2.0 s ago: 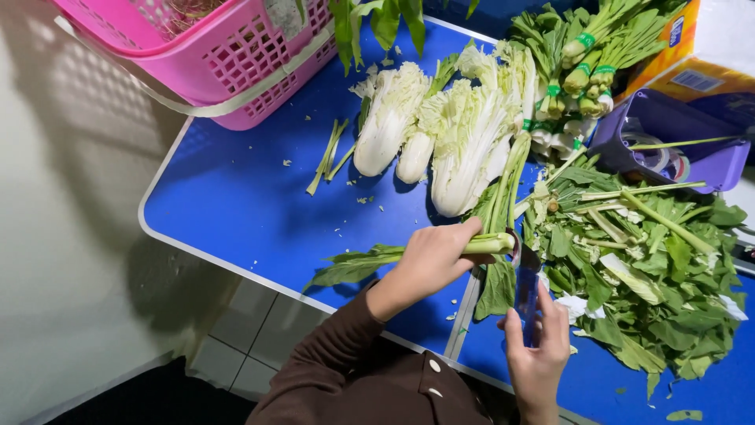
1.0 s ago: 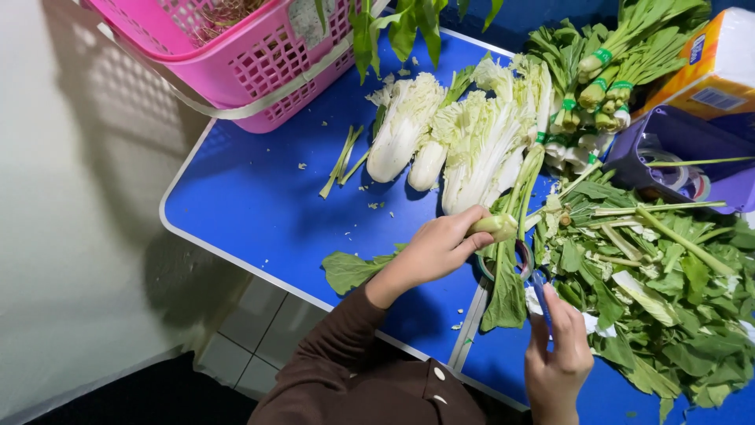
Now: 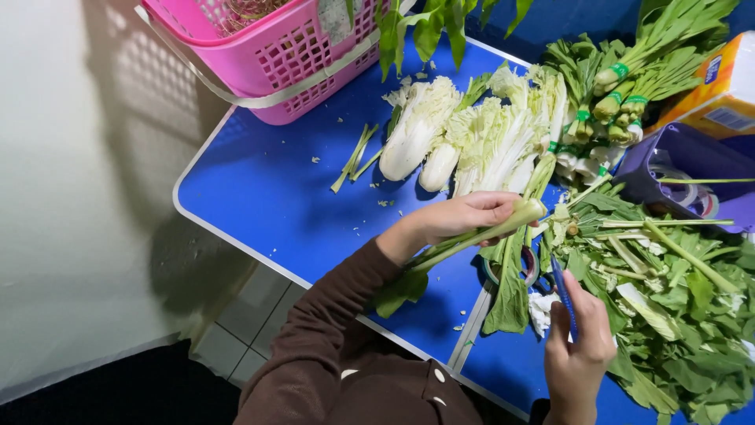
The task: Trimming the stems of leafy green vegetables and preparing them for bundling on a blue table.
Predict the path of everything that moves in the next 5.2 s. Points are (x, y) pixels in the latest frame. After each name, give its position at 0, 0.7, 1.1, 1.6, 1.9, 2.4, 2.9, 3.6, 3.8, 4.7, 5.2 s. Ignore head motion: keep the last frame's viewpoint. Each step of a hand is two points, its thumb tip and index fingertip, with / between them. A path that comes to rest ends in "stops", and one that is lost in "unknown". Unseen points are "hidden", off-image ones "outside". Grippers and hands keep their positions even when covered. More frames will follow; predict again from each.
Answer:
small leafy green stalk: (460, 244) (463, 265) (465, 270) (462, 263) (474, 270) (445, 228) (439, 227) stops
blue utility knife: (564, 295) (558, 287) (558, 272) (562, 274) (596, 266) (583, 278) (553, 281) (556, 282) (557, 280) (572, 287) (563, 283)
left hand: (514, 212)/(539, 226) (526, 227)/(542, 249) (528, 239)/(544, 257) (527, 239)/(538, 258) (547, 246)/(531, 262) (531, 244)/(533, 219) (519, 231)/(511, 216) (524, 234)/(512, 223) (526, 231)/(511, 221) (528, 232)/(518, 210) (521, 231)/(506, 225)
right hand: (557, 304)/(570, 275) (551, 301)/(567, 279) (554, 290)/(572, 269) (556, 288)/(574, 266) (590, 281)/(608, 256) (580, 289)/(594, 263) (550, 301)/(561, 274) (555, 301)/(563, 273) (556, 301)/(564, 269) (569, 305)/(580, 272) (565, 304)/(569, 272)

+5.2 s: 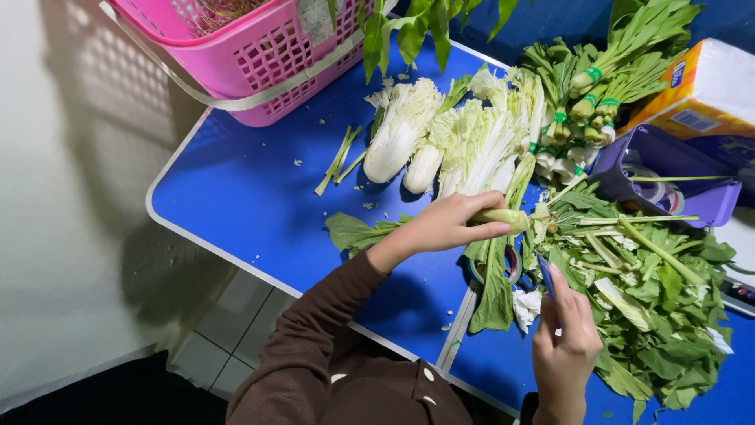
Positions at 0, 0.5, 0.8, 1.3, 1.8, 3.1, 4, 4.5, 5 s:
small leafy green stalk: (427, 228) (425, 229) (429, 232) (430, 231) (432, 232) (417, 232) (427, 240) (419, 244) (423, 247)
left hand: (508, 230)/(493, 225) (509, 236)/(496, 228) (509, 235)/(497, 236) (511, 231)/(499, 235) (515, 234)/(506, 233) (511, 238)/(499, 214) (510, 244)/(497, 232) (510, 254)/(499, 232) (509, 261)/(501, 246)
right hand: (550, 300)/(553, 269) (547, 299)/(548, 267) (546, 289)/(550, 263) (549, 275)/(552, 256) (545, 285)/(556, 256) (545, 286)/(554, 259) (554, 290)/(568, 266) (542, 287)/(548, 268) (553, 293)/(551, 270)

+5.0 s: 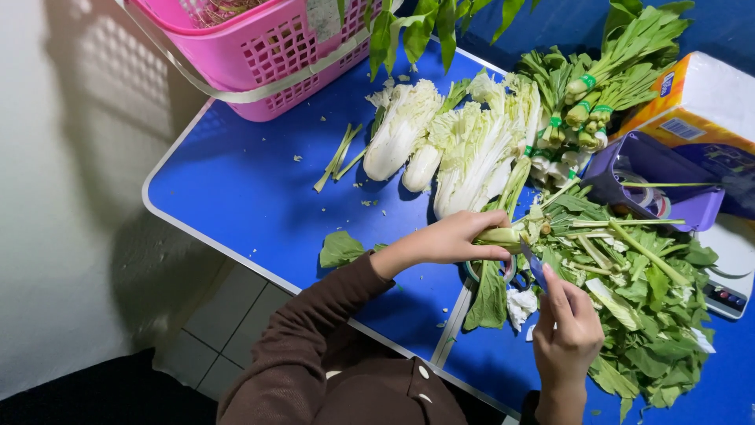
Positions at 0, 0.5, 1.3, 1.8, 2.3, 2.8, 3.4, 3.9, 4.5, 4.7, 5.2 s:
small leafy green stalk: (425, 243) (426, 246) (427, 222) (438, 222) (449, 226) (449, 225) (449, 228) (452, 226) (448, 228) stops
blue utility knife: (538, 274) (541, 270) (563, 277) (553, 284) (560, 281) (549, 287) (554, 294) (550, 294) (548, 291) (548, 286) (546, 279)
left hand: (509, 258)/(501, 244) (513, 258)/(504, 244) (512, 219)/(504, 199) (520, 239)/(517, 215) (518, 247)/(517, 219) (518, 245)/(513, 226) (507, 249)/(514, 224) (512, 244)/(515, 229) (515, 250)/(505, 225) (509, 244)/(506, 228) (509, 245)/(502, 234)
right hand: (551, 291)/(550, 268) (550, 282)/(551, 264) (560, 295)/(572, 267) (553, 297)/(565, 274) (560, 299)/(574, 274) (547, 300)/(563, 276) (554, 308)/(566, 285) (547, 308)/(562, 284) (551, 307)/(559, 281) (552, 305)/(560, 278) (549, 295)/(555, 268)

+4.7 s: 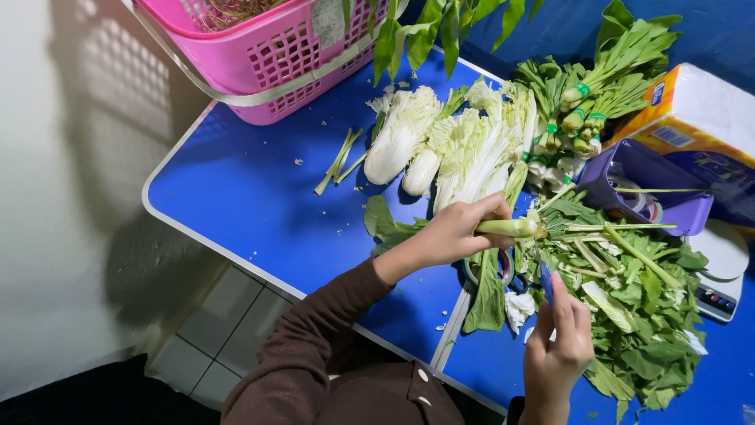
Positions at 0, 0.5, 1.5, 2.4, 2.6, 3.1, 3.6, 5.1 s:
small leafy green stalk: (448, 228) (445, 231) (443, 221) (485, 230) (477, 229) (471, 247) (481, 255) (435, 213)
blue utility knife: (547, 286) (546, 279) (545, 276) (577, 241) (560, 230) (533, 247) (519, 260) (592, 272)
single outer leaf with pale stem: hidden hidden hidden (515, 211) (542, 235) (507, 249) (504, 260) hidden
left hand: (510, 244)/(506, 229) (509, 245)/(502, 235) (518, 240)/(513, 238) (527, 177)/(536, 161) (523, 174)/(521, 160) (492, 188)/(503, 187) (492, 212)/(510, 195) (487, 202)/(489, 185)
right hand: (551, 304)/(559, 277) (548, 295)/(554, 268) (541, 289)/(554, 258) (573, 258)/(569, 225) (519, 241)/(549, 214) (510, 249)/(524, 232) (506, 252)/(528, 235) (569, 267)/(594, 246)

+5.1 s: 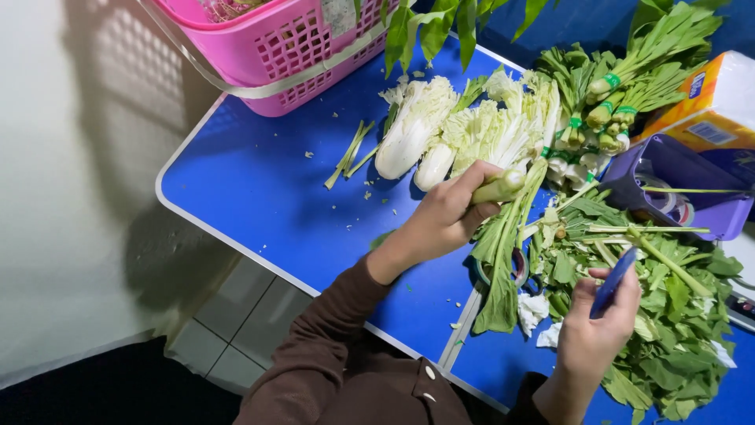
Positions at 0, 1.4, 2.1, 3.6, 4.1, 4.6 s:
small leafy green stalk: (446, 215) (411, 202) (410, 210) (376, 211) (356, 196) (349, 206)
blue utility knife: (613, 281) (451, 287) stops
long leafy green stalk with root end: (507, 236) (507, 236) (513, 230) hidden (627, 308) (563, 271)
left hand: (501, 205)/(505, 187) (457, 198)/(472, 185) (455, 206)/(480, 190) (451, 238)/(449, 222) (423, 215)/(419, 210) (468, 222)/(475, 184)
right hand: (589, 275)/(617, 253) (488, 271)/(496, 249) (534, 178)/(563, 168) unknown

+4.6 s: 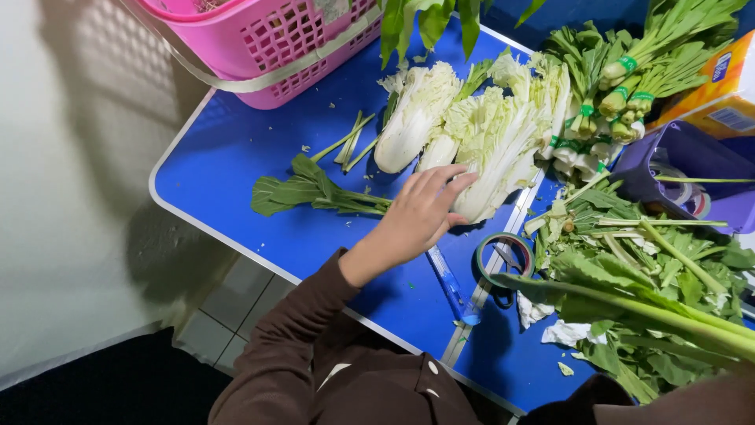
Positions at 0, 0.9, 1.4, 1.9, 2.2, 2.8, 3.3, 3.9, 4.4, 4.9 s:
blue utility knife: (449, 283) (449, 283) (453, 287) (549, 285) (541, 275) (571, 259) (580, 269) (551, 302) (548, 267) (553, 260)
long leafy green stalk with root end: (562, 272) (460, 214) (463, 212) (465, 214) (472, 214) (499, 240) (476, 228) (478, 239) (468, 227) (476, 236)
left hand: (465, 220)/(472, 181) (460, 219)/(487, 198) (486, 219)/(484, 197) (459, 162)/(498, 167) (471, 170)/(503, 169) (520, 236)/(524, 179) (505, 223)/(514, 193) (535, 252)/(532, 217) (503, 228)/(525, 211) (515, 241)/(529, 210)

